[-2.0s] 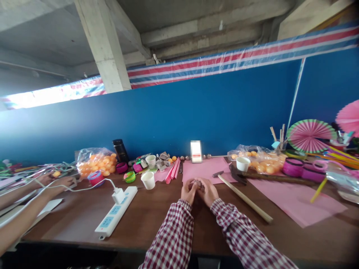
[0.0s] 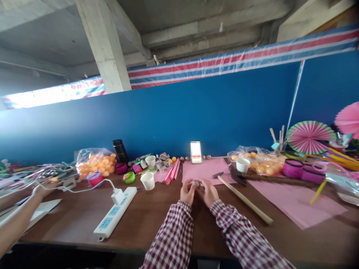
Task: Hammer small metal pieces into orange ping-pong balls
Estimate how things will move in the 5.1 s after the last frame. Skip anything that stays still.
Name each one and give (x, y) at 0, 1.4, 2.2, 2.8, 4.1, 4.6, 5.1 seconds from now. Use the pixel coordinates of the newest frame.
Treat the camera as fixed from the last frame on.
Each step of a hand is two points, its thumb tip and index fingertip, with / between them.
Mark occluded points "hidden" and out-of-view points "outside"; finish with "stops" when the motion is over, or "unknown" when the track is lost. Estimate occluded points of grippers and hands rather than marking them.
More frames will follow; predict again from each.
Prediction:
hammer with light wooden handle: (244, 198) (244, 198) (244, 198) (246, 192) (224, 190) stops
right hand: (198, 187)/(196, 180) (199, 188)/(198, 177) (210, 183)/(208, 174) (231, 180)/(228, 182) (212, 185)/(207, 176) stops

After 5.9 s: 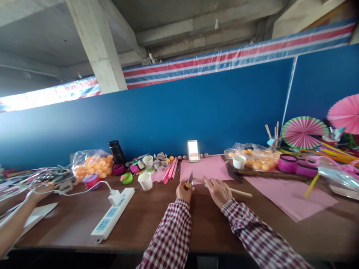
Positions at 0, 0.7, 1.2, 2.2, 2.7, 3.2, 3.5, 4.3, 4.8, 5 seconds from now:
hammer with light wooden handle: (220, 188) (222, 187) (223, 186) (223, 186) (225, 187) (223, 187) (226, 186) (226, 186) (223, 187) (230, 185)
left hand: (194, 187)/(190, 178) (194, 186)/(190, 178) (193, 185)/(189, 177) (195, 186)/(189, 178) (195, 185)/(189, 178) (193, 181)/(190, 177) (194, 183)/(189, 177) (190, 179)/(191, 181) stops
right hand: (209, 183)/(204, 175) (211, 182)/(205, 174) (212, 182)/(206, 174) (212, 181)/(207, 172) (213, 181)/(208, 171) (212, 182)/(206, 172) (214, 180)/(210, 170) (213, 181)/(209, 171) (211, 182)/(205, 173) (218, 178)/(213, 169)

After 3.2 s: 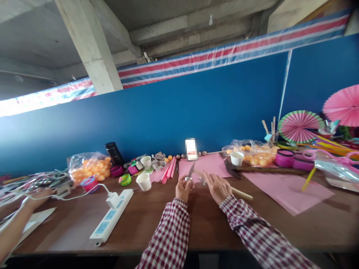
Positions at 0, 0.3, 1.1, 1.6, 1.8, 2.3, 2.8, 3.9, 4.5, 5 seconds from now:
orange ping-pong ball studded with metal tacks: (187, 179) (187, 180) (187, 179) (187, 178) (187, 179) (190, 181) (195, 183) (197, 181) (188, 171) (190, 172)
hammer with light wooden handle: (221, 185) (224, 183) (224, 183) (221, 184) (229, 182) (236, 185) (238, 187) (239, 181) stops
left hand: (192, 180)/(188, 175) (193, 182)/(187, 175) (188, 177)/(190, 180) (187, 177)/(190, 181) (188, 177)/(189, 178) (192, 180)/(191, 180) (197, 184)/(195, 181) (198, 182)/(197, 180) (189, 171)/(189, 171) (191, 170)/(191, 170)
right hand: (210, 180)/(204, 170) (213, 178)/(208, 168) (211, 179)/(207, 169) (210, 180)/(203, 171) (216, 176)/(211, 167) (221, 176)/(220, 176) (223, 176)/(223, 179) (226, 176)/(224, 172) (220, 172)/(216, 170) (205, 175)/(202, 173)

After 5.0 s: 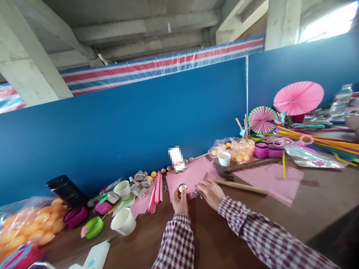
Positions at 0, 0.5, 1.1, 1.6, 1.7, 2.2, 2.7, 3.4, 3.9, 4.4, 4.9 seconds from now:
orange ping-pong ball studded with metal tacks: (182, 188) (184, 189) (188, 188) (189, 188) stops
left hand: (184, 187)/(183, 185) (187, 188)/(181, 184) (187, 187)/(185, 185) (190, 189)/(186, 184) (190, 189)/(186, 184) (191, 189)/(187, 183) (191, 190)/(187, 183) stops
right hand: (200, 188)/(196, 187) (195, 190)/(196, 194) (200, 184)/(199, 186) (197, 185)/(196, 187) (197, 185)/(195, 188) (195, 186)/(196, 188) (195, 188)/(195, 189) (195, 188)/(195, 190) (195, 189)/(195, 191) (196, 189)/(196, 191) (195, 190)/(197, 187)

